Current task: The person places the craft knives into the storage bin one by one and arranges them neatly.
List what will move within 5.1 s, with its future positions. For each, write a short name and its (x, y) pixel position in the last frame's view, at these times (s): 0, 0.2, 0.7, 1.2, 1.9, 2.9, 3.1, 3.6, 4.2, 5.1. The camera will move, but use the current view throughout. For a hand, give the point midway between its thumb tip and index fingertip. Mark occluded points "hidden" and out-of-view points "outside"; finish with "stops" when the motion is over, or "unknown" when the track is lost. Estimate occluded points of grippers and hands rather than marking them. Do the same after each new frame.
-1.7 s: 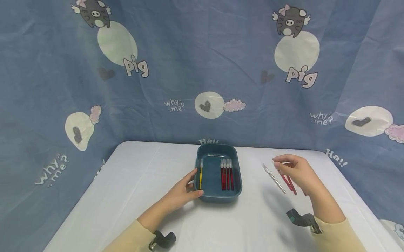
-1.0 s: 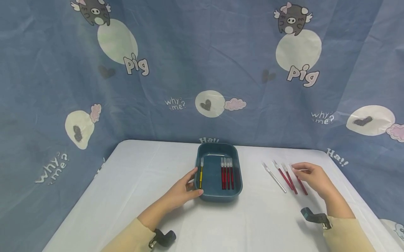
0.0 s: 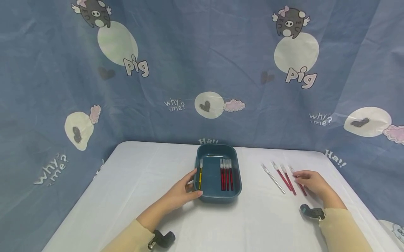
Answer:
red craft knife with clear cap: (299, 181) (298, 181) (298, 182) (301, 182) (299, 174) (260, 161) (248, 161) (228, 163) (210, 167) (207, 171)
right hand: (287, 177) (287, 177) (288, 177) (292, 176) (287, 168) (250, 156) (239, 156) (220, 158) (203, 162) (199, 167)

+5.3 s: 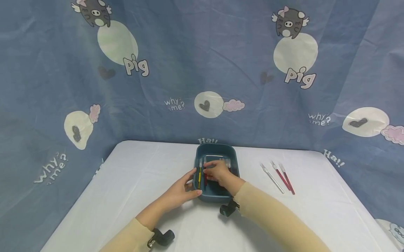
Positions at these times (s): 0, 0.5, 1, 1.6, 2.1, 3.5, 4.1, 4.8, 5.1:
right hand: (198, 168) (197, 169) (197, 169) (197, 170) (197, 167) (239, 158) (265, 162) (277, 169) (277, 171)

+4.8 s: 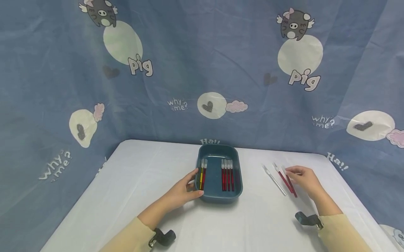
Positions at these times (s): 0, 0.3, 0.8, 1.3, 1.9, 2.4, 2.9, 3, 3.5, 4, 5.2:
red craft knife with clear cap: (290, 182) (290, 182) (290, 182) (290, 182) (290, 182) (290, 182) (290, 181) (291, 181) (293, 180) (292, 177) (271, 168)
right hand: (279, 171) (280, 173) (280, 176) (280, 177) (280, 178) (280, 177) (281, 176) (282, 176) (283, 175) (280, 172) (261, 162)

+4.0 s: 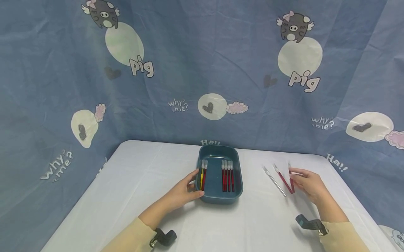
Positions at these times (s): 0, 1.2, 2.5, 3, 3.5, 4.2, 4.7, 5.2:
red craft knife with clear cap: (292, 178) (271, 168) (230, 167) (221, 169) (214, 172) (210, 173) stops
right hand: (280, 173) (261, 163) (223, 162) (213, 163) (207, 165) (203, 167) stops

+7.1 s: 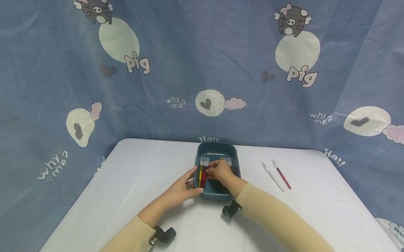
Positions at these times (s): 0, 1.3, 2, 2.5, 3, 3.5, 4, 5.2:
right hand: (202, 168) (210, 158) (232, 160) (248, 161) (261, 163) (268, 164) (271, 167) (270, 171)

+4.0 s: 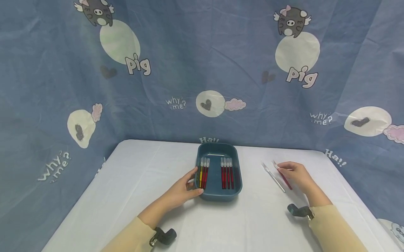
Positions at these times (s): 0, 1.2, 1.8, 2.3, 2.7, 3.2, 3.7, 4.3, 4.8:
red craft knife with clear cap: (283, 176) (282, 176) (281, 174) (281, 174) (282, 173) (280, 175) (275, 174) (264, 170) (251, 167)
right hand: (272, 168) (270, 172) (270, 171) (272, 169) (273, 169) (271, 169) (266, 168) (254, 164) (243, 162)

